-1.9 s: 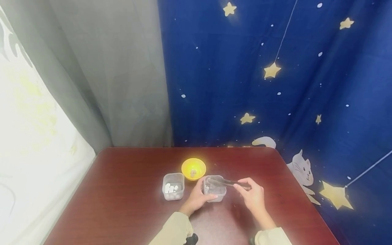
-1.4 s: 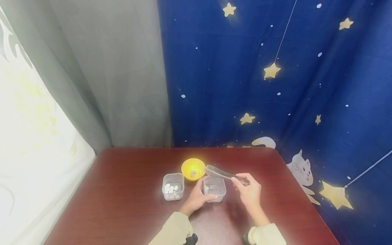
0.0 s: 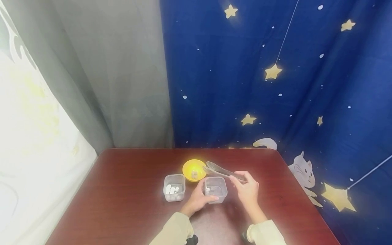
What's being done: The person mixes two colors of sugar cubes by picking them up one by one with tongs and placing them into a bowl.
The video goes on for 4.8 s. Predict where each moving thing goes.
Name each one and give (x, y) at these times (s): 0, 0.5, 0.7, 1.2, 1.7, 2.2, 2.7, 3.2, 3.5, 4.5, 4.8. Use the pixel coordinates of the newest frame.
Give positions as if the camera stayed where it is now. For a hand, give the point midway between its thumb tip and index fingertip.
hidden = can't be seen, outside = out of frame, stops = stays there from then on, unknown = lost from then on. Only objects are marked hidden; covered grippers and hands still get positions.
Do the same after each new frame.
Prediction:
metal tongs: (224, 172) (228, 179) (230, 182) (227, 186) (222, 188) (222, 189) (222, 189) (224, 189) (226, 187) (228, 166) (225, 157)
brown sugar cube: hidden hidden hidden hidden hidden hidden hidden hidden (210, 184) (210, 155) (206, 146)
right hand: (229, 175) (233, 183) (235, 185) (233, 187) (226, 188) (224, 189) (223, 189) (226, 190) (230, 190) (233, 172) (230, 162)

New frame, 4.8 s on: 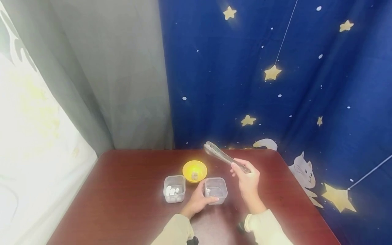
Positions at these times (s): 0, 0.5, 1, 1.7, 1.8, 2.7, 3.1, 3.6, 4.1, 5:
metal tongs: (225, 157) (222, 148) (224, 159) (228, 175) (228, 177) (224, 189) (224, 187) (223, 189) (224, 188) (231, 176)
brown sugar cube: (206, 146) (202, 154) (192, 176) hidden hidden hidden hidden hidden hidden hidden
right hand: (230, 162) (228, 153) (229, 163) (232, 177) (232, 180) (227, 189) (226, 187) (225, 189) (227, 190) (235, 179)

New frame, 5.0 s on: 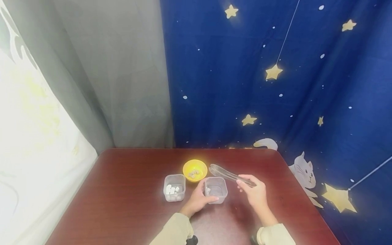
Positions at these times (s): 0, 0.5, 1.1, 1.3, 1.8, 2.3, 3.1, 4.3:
metal tongs: (231, 176) (225, 161) (219, 144) (219, 145) (221, 156) (226, 171) (227, 185) (224, 185)
brown sugar cube: (212, 168) (206, 153) (200, 136) (199, 155) (199, 174) hidden hidden hidden
right hand: (235, 179) (229, 166) (225, 150) (224, 150) (226, 160) (231, 173) (232, 184) (227, 186)

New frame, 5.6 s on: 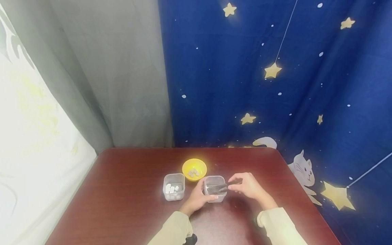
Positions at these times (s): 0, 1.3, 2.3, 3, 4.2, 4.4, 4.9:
metal tongs: (224, 186) (225, 184) (228, 172) (221, 151) (222, 157) (223, 162) (228, 171)
brown sugar cube: hidden hidden (210, 168) (201, 145) hidden hidden hidden
right hand: (225, 186) (229, 185) (232, 174) (225, 154) (227, 159) (228, 163) (233, 171)

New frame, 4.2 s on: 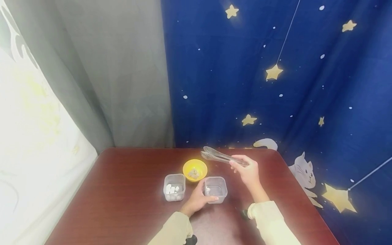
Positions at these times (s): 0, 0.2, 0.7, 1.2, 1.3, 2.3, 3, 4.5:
metal tongs: (223, 158) (224, 163) (229, 172) (226, 183) (225, 184) (224, 185) (226, 183) (224, 157)
brown sugar cube: hidden hidden hidden hidden hidden hidden (208, 184) (204, 151)
right hand: (228, 160) (229, 164) (234, 172) (231, 181) (228, 183) (227, 184) (230, 183) (230, 160)

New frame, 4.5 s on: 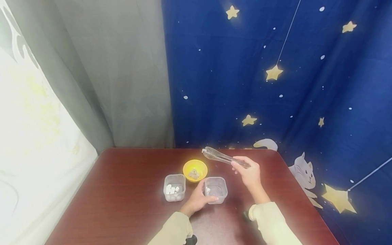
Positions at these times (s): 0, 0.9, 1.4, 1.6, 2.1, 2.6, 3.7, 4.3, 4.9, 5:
metal tongs: (224, 158) (226, 163) (230, 174) (231, 178) (227, 187) (224, 188) (226, 187) (229, 184) (228, 175) (228, 174)
brown sugar cube: hidden hidden hidden hidden hidden hidden hidden (212, 181) (210, 168) (210, 166)
right hand: (230, 161) (231, 164) (235, 175) (235, 179) (230, 186) (226, 188) (230, 188) (233, 187) (232, 179) (232, 177)

